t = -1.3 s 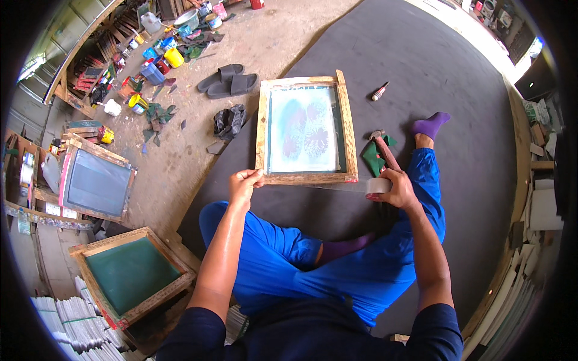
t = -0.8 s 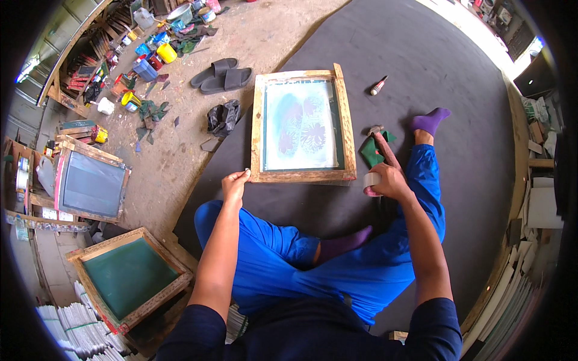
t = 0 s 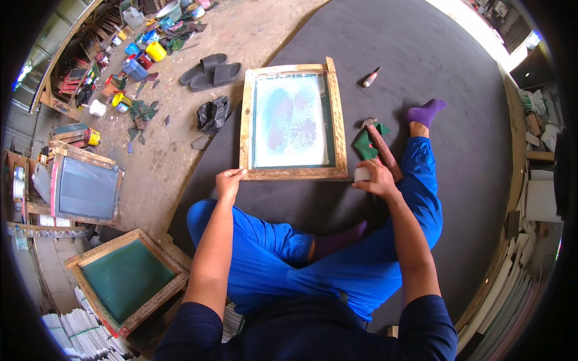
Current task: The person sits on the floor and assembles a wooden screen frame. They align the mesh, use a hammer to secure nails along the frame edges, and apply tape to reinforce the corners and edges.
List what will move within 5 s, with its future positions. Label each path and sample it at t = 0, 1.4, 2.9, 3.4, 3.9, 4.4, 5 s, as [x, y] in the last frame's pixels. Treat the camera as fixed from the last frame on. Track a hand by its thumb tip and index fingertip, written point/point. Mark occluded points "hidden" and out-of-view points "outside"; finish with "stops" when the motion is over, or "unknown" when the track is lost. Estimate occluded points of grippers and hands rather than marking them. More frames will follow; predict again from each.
red utility knife: hidden [379, 166] [381, 171] [363, 174] [349, 174] [345, 173] [346, 181]
right hand: [356, 184]/[359, 167] [339, 178]/[345, 156] [387, 174]/[389, 176] [364, 175]/[366, 176] [349, 183]/[347, 164] [346, 183]/[345, 164] [348, 195]/[347, 176]

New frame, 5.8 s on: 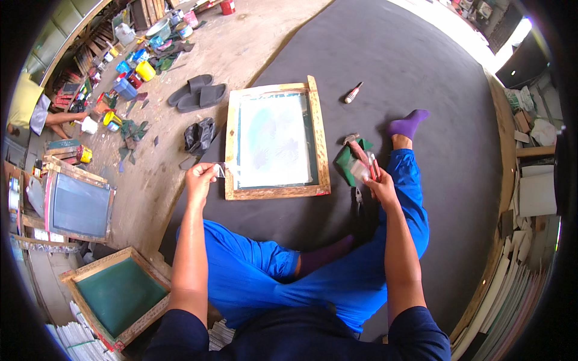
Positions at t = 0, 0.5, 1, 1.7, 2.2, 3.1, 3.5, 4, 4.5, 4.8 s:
roll of clear tape with red core: [360, 171] [373, 134] stops
red utility knife: [373, 168] [368, 140] [374, 156] stops
strip of clear tape: [233, 172] [268, 150] [293, 147] [283, 148] [296, 150] [278, 179] [279, 186] stops
left hand: [216, 165]/[216, 166] [249, 131]/[246, 129] [274, 127]/[268, 125] [259, 133]/[254, 131] [285, 140]/[281, 134] [233, 171]/[231, 171] [238, 180]/[235, 180] [240, 189]/[237, 188] [242, 190]/[237, 185] [242, 190]/[241, 189]
right hand: [363, 177]/[366, 172] [364, 150]/[373, 142] [313, 165]/[315, 162] [306, 169]/[307, 166] [307, 153]/[296, 140] [326, 187]/[328, 185] [328, 181]/[328, 180] [327, 182]/[328, 177] [326, 181]/[328, 177] [326, 181]/[324, 180]

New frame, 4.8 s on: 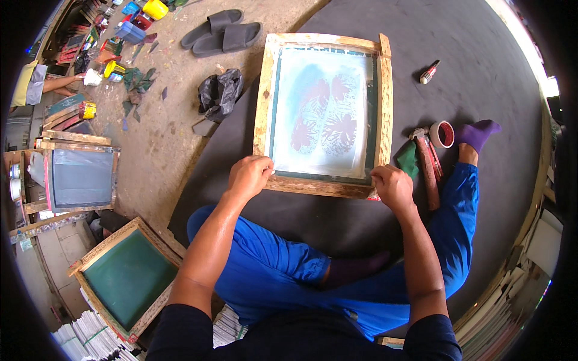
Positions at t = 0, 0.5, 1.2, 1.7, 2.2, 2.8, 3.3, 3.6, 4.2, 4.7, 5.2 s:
strip of clear tape: [322, 176] [319, 173] [357, 172] [344, 183] [325, 187] [322, 176] stops
left hand: [271, 169]/[269, 168] [264, 164]/[264, 165] [342, 183]/[344, 169] [287, 192]/[285, 184] [266, 183]/[266, 178] [269, 164]/[264, 160] [268, 169]/[267, 165] [268, 167]/[269, 162] [266, 161]/[269, 157] [268, 165]/[270, 165] [268, 170]/[267, 169]
right hand: [377, 177]/[374, 174] [376, 176]/[372, 175] [388, 171]/[381, 165] [414, 178]/[413, 168] [383, 194]/[384, 189] [378, 176]/[378, 171] [374, 174]/[374, 169] [374, 173]/[373, 169] [375, 171]/[371, 167] [374, 175]/[371, 176] [373, 177]/[372, 178]

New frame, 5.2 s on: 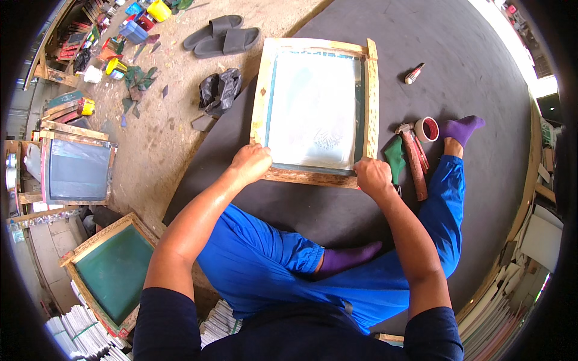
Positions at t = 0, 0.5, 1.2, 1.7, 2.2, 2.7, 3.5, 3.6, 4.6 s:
left hand: [262, 164]/[262, 164] [261, 162]/[264, 162] [259, 162]/[264, 164] [261, 163]/[264, 164] [261, 163]/[265, 163] [263, 163]/[265, 164] [265, 159]/[266, 155] [269, 160]/[269, 155] [291, 189]/[292, 168]
right hand: [363, 171]/[361, 172] [361, 171]/[362, 172] [362, 171]/[362, 172] [362, 170]/[362, 172] [361, 171]/[359, 172] [361, 171]/[361, 172] [365, 168]/[366, 169] [364, 166]/[364, 167] [341, 190]/[344, 173]

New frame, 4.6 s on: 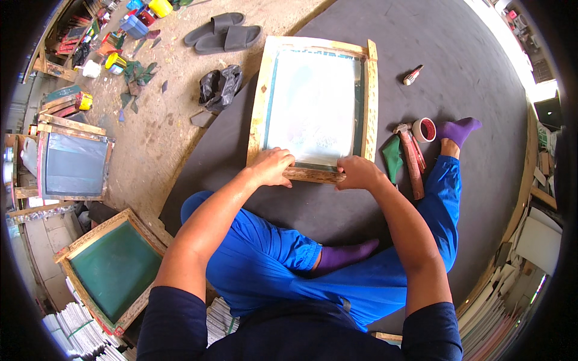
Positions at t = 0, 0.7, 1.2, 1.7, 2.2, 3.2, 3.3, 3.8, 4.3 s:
left hand: [289, 186]/[291, 165] [274, 182]/[265, 159] [253, 156]/[246, 148] [256, 160]/[249, 152] stops
right hand: [339, 188]/[342, 171] [350, 182]/[352, 170] [301, 170]/[298, 162] [281, 157]/[274, 156] [280, 157]/[278, 158] [269, 160]/[271, 162] [270, 159]/[271, 162] [267, 160]/[272, 164] [272, 159]/[273, 163]

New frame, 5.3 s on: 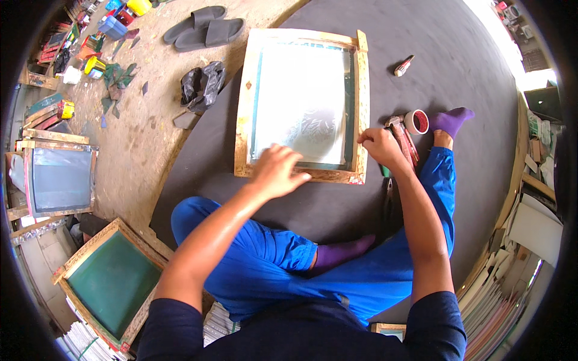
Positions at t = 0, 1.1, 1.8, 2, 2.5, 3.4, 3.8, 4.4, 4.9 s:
left hand: [304, 176]/[296, 157] [340, 188]/[341, 169] [329, 188]/[326, 174] [327, 192]/[323, 174] [274, 192]/[273, 174] [244, 153]/[236, 130] stops
right hand: [365, 141]/[359, 142] [369, 158]/[363, 155] [341, 169]/[348, 169] [339, 176]/[350, 172] [320, 192]/[327, 176] [257, 195]/[262, 174] [250, 196]/[254, 171] [257, 186]/[256, 166] [259, 178]/[257, 163]

